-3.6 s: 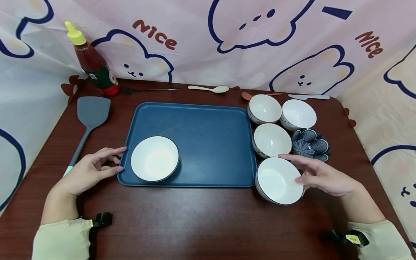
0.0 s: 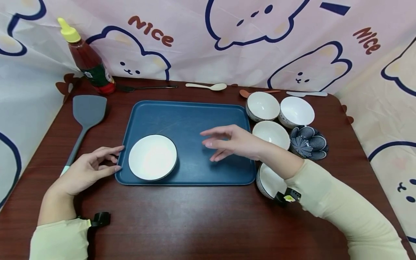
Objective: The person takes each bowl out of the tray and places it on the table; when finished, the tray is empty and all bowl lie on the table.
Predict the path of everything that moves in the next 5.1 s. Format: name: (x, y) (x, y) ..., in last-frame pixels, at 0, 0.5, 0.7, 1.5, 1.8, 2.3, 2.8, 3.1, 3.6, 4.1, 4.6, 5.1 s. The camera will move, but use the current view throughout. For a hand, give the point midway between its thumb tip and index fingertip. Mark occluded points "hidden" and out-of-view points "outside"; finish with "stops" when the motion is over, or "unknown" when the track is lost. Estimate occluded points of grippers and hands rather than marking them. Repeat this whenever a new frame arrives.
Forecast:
white bowl with dark rim: (153, 158) (153, 158) (153, 158) (159, 152) (166, 151) (186, 152) (220, 146) (237, 150) (269, 157) (296, 165) (323, 178) (334, 180)
right hand: (200, 139) (173, 142) (165, 143) (169, 140) (177, 140) (197, 139) (232, 134) (248, 138) (280, 143) (307, 151) (328, 160) (339, 163)

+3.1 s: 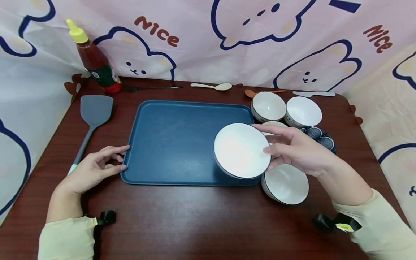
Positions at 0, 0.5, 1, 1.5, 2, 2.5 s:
white bowl with dark rim: (242, 151) (275, 158) (302, 166) (330, 180) (341, 182) (340, 185)
right hand: (253, 139) (287, 144) (314, 153) (336, 162) (348, 165) (346, 169)

